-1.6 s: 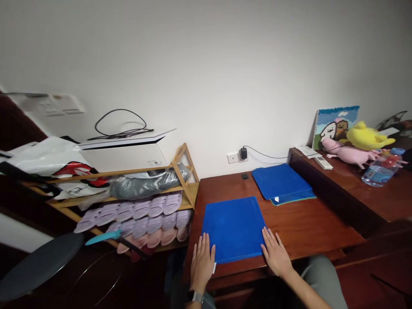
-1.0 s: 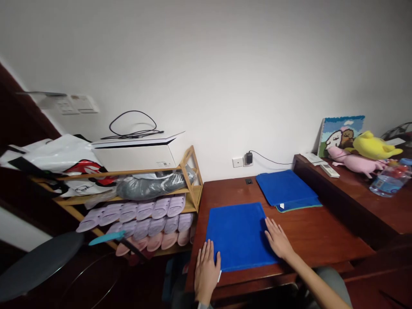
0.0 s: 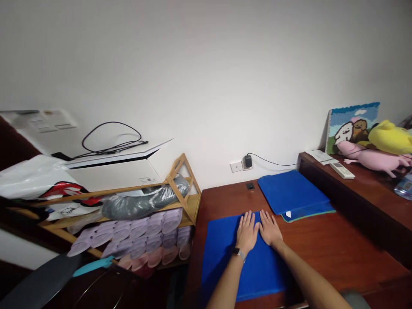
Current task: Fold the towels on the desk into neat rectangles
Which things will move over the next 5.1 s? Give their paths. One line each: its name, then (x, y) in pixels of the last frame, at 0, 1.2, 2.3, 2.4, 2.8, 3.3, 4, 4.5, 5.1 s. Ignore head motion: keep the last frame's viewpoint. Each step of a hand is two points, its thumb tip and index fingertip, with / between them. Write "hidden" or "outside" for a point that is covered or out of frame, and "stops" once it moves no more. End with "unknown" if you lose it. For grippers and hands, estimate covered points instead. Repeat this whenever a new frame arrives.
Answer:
left hand: (257, 225)/(255, 214) (257, 224)/(255, 210) (219, 236)/(212, 226) (219, 236)/(212, 226) (228, 236)/(222, 223) (238, 252)/(231, 237) (213, 258)/(206, 243) (266, 274)/(262, 251) outside/(216, 288)
right hand: (259, 223)/(260, 212) (260, 222)/(260, 210) (264, 228)/(266, 216) (266, 238)/(267, 224) (266, 244)/(268, 229) (267, 246)/(268, 231) (271, 269)/(273, 249) (271, 269)/(271, 249) (276, 284)/(269, 265)

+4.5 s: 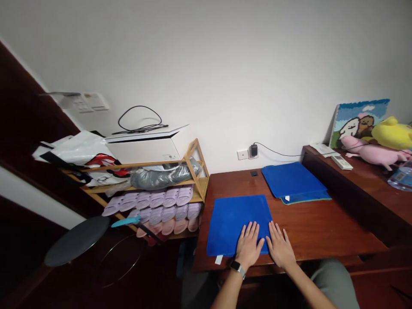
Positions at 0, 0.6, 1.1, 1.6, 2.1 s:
dark blue square towel: (239, 224) (239, 224) (248, 240) (306, 261) (299, 164)
left hand: (262, 239)/(260, 223) (218, 265)/(220, 247) unknown
right hand: (267, 238)/(268, 224) (270, 246)/(265, 233) (296, 264)/(284, 257) (381, 241)/(366, 231) (341, 144)/(336, 143)

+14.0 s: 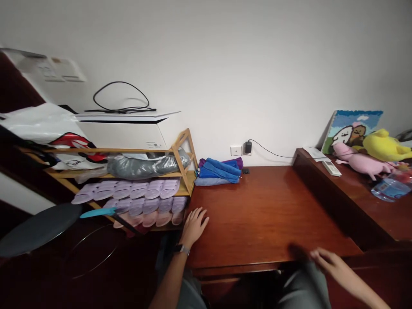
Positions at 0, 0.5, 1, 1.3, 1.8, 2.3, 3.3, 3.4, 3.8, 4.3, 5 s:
long bright blue towel: (221, 169) (218, 168) (219, 158) (228, 150) (232, 201) (245, 214) (267, 264) (265, 261) (250, 253) (245, 246) (265, 243)
left hand: (207, 219)/(207, 212) (203, 211)/(205, 203) (203, 211)/(204, 203) (204, 210)/(206, 203) (215, 193)/(218, 187) (221, 191)/(221, 192) (238, 222)/(241, 220) (232, 221)/(236, 217) (206, 232)/(213, 228) (169, 221)/(174, 214) (133, 221)/(132, 217)

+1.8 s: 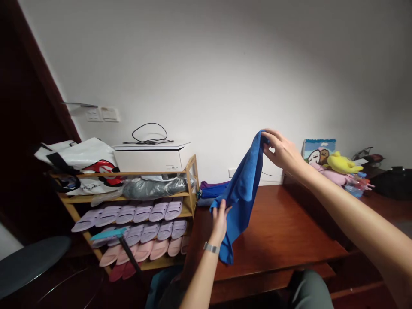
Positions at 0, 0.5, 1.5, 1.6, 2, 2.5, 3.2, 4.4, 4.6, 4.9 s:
long bright blue towel: (241, 196) (248, 211) (267, 246) (265, 245) (254, 246) (250, 243) (262, 223) (252, 240) stops
left hand: (224, 199)/(226, 197) (229, 198)/(229, 199) (243, 225)/(245, 223) (239, 224)/(241, 221) (217, 238)/(222, 233) (185, 229)/(187, 225) (167, 220)/(161, 221) (210, 260)/(208, 246) (209, 265)/(208, 251) (203, 262)/(202, 249)
right hand: (263, 144)/(259, 133) (274, 193)/(272, 188) (262, 209)/(256, 208) (264, 210)/(257, 208) (274, 227)/(275, 230) (300, 235)/(301, 237) (347, 201)/(344, 198) (297, 248)/(294, 237) (300, 253)/(297, 240) (302, 249)/(300, 238)

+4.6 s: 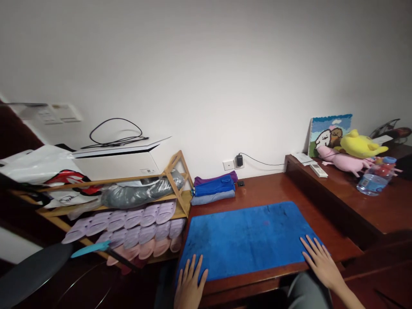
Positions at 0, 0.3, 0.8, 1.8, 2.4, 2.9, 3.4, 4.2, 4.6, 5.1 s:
left hand: (203, 272)/(202, 256) (195, 270)/(195, 255) (195, 272)/(194, 255) (211, 225)/(209, 215) (211, 224)/(208, 214) (210, 226)/(208, 215) (207, 227)/(208, 216) (210, 224)/(209, 214) (204, 227)/(203, 221) (203, 226)/(203, 220)
right hand: (304, 254)/(300, 238) (307, 251)/(304, 236) (308, 254)/(305, 240) (261, 215)/(261, 206) (291, 211)/(294, 203) (293, 214)/(294, 205) (291, 216)/(294, 202) (293, 212)/(294, 204) (291, 219)/(290, 211) (292, 220)/(291, 211)

